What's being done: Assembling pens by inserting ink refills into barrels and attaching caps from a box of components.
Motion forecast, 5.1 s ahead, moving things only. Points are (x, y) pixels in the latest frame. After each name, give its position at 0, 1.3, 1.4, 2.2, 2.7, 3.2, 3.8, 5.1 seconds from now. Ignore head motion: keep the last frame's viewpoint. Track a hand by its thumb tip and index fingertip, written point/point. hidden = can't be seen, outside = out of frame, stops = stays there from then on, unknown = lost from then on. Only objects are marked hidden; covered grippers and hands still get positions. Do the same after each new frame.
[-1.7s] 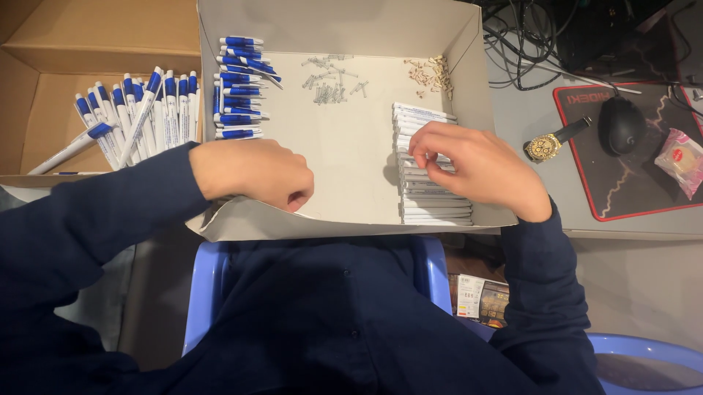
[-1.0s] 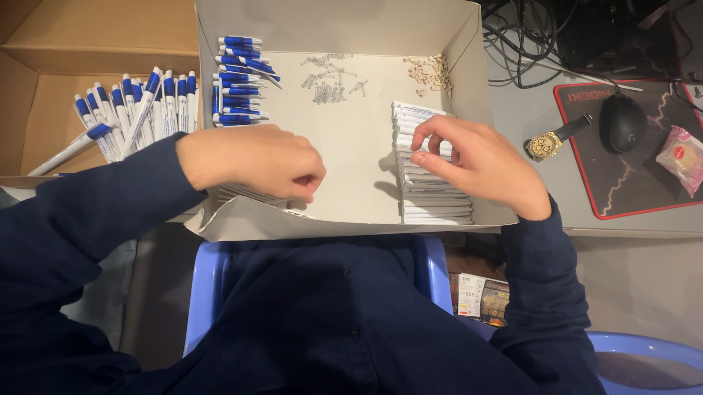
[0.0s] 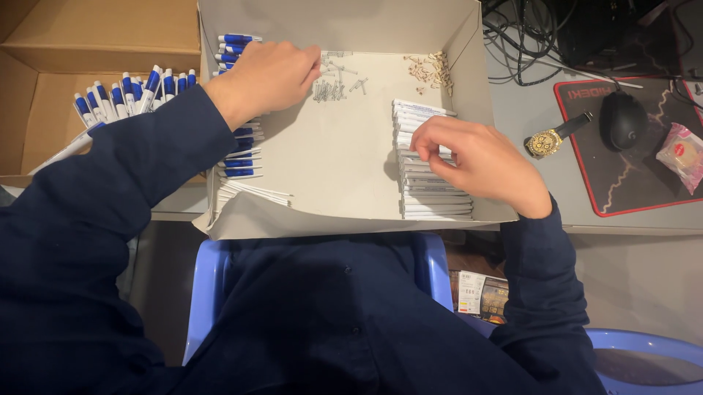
left hand: (313, 67)/(304, 72) (302, 89)/(294, 79) (301, 87)/(293, 79) (308, 91)/(295, 76) (320, 72)/(311, 50) (376, 133)/(362, 105) (358, 139)/(341, 117) (372, 139)/(358, 119)
right hand: (438, 155)/(431, 163) (437, 158)/(426, 164) (437, 157)/(426, 163) (438, 158)/(424, 163) (438, 156)/(423, 163) (430, 146)/(413, 143) (387, 148)/(386, 167) (388, 136)/(393, 150)

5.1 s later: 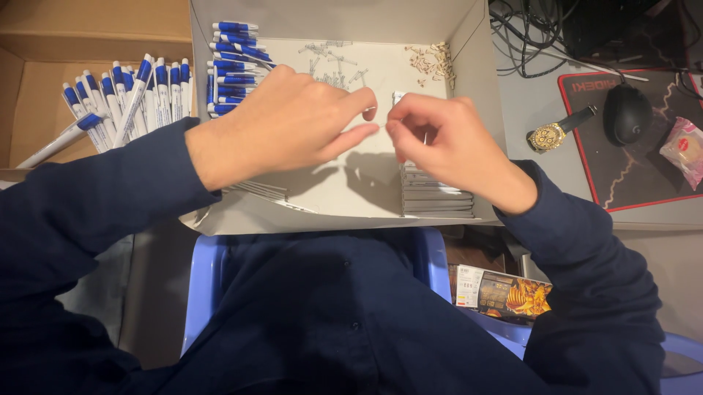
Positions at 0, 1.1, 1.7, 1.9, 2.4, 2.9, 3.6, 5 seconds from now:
thin white ink refill: (367, 113) (369, 126) (358, 143) (355, 148) (348, 159) (352, 148) (365, 138) (383, 148)
small metal spring: hidden (378, 123) (365, 142) (360, 148) (351, 160) (355, 149) (375, 141) hidden
white pen barrel: hidden hidden hidden hidden (424, 210) (439, 196) (426, 174) (406, 154)
left hand: (373, 130)/(358, 109) (379, 133)/(362, 119) (334, 129)/(330, 121) (317, 154)/(321, 136) (307, 141)/(309, 151) (319, 141)/(310, 146) (311, 125)/(334, 131) (343, 135)/(365, 134)
right hand: (390, 127)/(395, 142) (386, 128)/(376, 135) (417, 203)/(400, 205) (424, 218)/(407, 221) (428, 217)/(411, 218) (426, 209)/(420, 211) (400, 155)/(400, 141) (387, 157)/(392, 111)

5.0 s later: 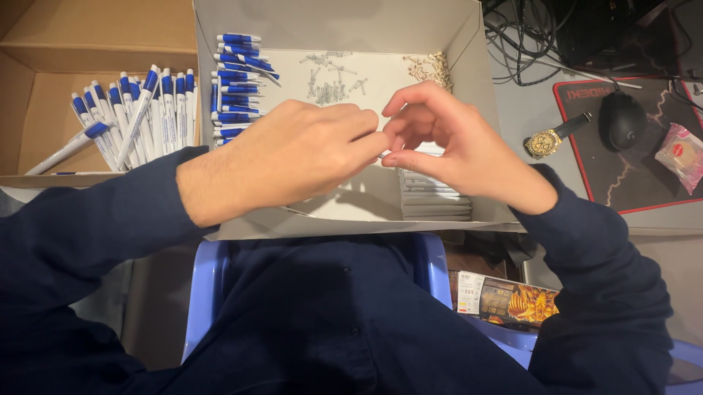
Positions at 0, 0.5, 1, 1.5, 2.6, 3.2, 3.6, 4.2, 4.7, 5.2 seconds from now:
white pen barrel: (404, 160) (367, 154) (339, 160) hidden hidden (348, 153) stops
left hand: (343, 142)/(364, 141) (323, 124)/(333, 133) (319, 134)/(332, 141) (313, 132)/(325, 147) (325, 139)/(340, 144) (351, 145)/(346, 129) (352, 146)/(344, 128) (350, 144)/(340, 128) (278, 77)/(291, 71) (228, 50)/(231, 49)
right hand: (386, 164)/(390, 120) (421, 79)/(422, 80) (445, 63)/(447, 77) (468, 65)/(468, 80) (430, 61)/(439, 71) (372, 136)/(374, 135) (366, 136)/(368, 138) (369, 129)/(365, 138) (366, 144)/(353, 137) (360, 152)/(345, 142)

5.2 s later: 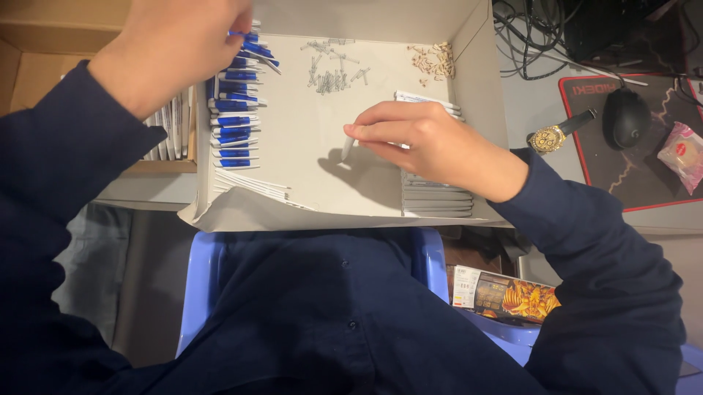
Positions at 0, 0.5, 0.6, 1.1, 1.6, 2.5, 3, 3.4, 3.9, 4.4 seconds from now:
white pen barrel: (348, 146) (351, 146) (351, 146) (350, 147) (351, 148) (385, 140) (381, 136) (384, 137) (380, 117) (381, 110)
small metal ring: hidden hidden hidden (360, 135) (360, 137) (369, 104) (369, 94) (367, 96) (363, 97) hidden
blue and white pen cap: hidden hidden hidden hidden hidden (339, 87) (295, 73) (306, 79) (322, 87) (324, 82)
left hand: (227, 33)/(230, 32) (194, 49)/(203, 71) (199, 50)/(208, 67) (209, 60)/(213, 65) (205, 53)/(210, 73) (330, 50)/(320, 64) (309, 26)/(306, 49) (311, 77)/(326, 71) (329, 97)/(336, 78) (331, 88)/(331, 77)
right hand: (364, 144)/(349, 133) (364, 142)/(358, 133) (364, 142)/(358, 134) (366, 143)/(360, 136) (367, 147)/(360, 137) (380, 122)/(355, 92) (374, 117)/(368, 78) (375, 117)/(365, 92) (377, 110)/(357, 95) (376, 107)/(355, 93)

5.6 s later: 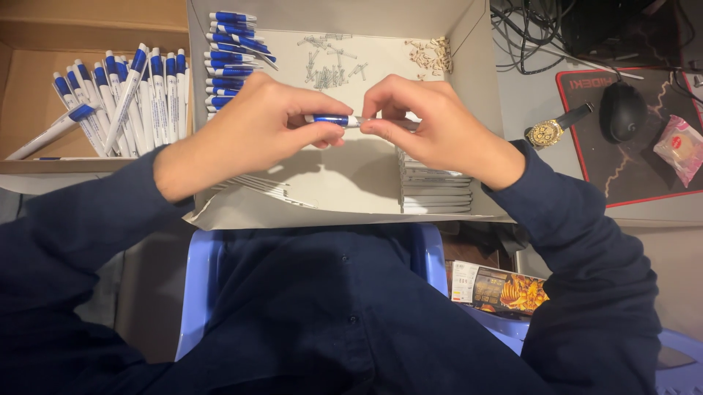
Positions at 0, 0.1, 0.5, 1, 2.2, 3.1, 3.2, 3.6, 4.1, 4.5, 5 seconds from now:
white pen barrel: (393, 125) (392, 127) (390, 130) (370, 122) (384, 150) (384, 148) (384, 147) (382, 147) (383, 150) (384, 150) (390, 161)
blue and white pen cap: (332, 121) (331, 124) (327, 127) (301, 118) (319, 148) (318, 149) (318, 149) (318, 149) (319, 150) (319, 150) (325, 160)
left hand: (342, 133)/(351, 117) (342, 135)/(353, 123) (338, 140)/(350, 129) (316, 127)/(325, 118) (331, 158)/(343, 149) (334, 161)/(344, 151) (335, 161)/(345, 150) (334, 162)/(343, 148) (334, 164)/(341, 152) (334, 163)/(338, 154) (340, 174)/(345, 166)
right hand: (363, 128)/(369, 121) (364, 129)/(372, 123) (355, 135)/(373, 116) (401, 142)/(388, 107) (416, 158)/(408, 166) (418, 151)/(416, 171) (416, 150)/(414, 170) (416, 149)/(416, 171) (419, 149)/(418, 176) (420, 148)/(419, 176) (418, 170)/(413, 163)

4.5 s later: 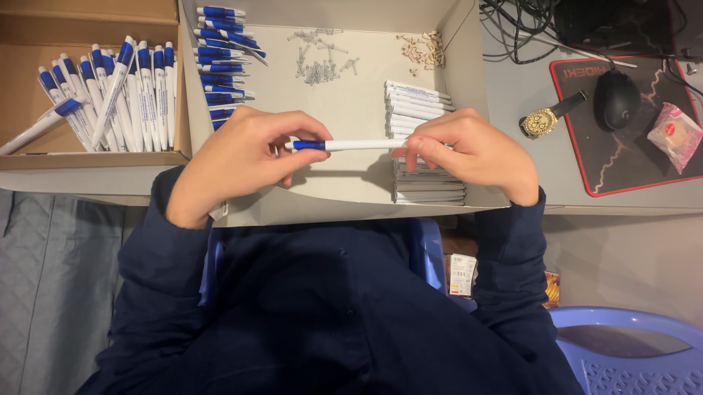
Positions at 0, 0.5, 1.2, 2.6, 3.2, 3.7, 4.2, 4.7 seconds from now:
blue and white pen cap: (309, 145) (315, 155) (315, 156) (312, 157) (311, 159) (313, 158) stops
right hand: (410, 141)/(410, 170) (409, 164)/(404, 156) (411, 154)/(406, 166) (407, 160)/(404, 164) (404, 161)/(407, 174) (405, 151)/(412, 176) (405, 150)/(405, 167) (409, 149)/(400, 159)

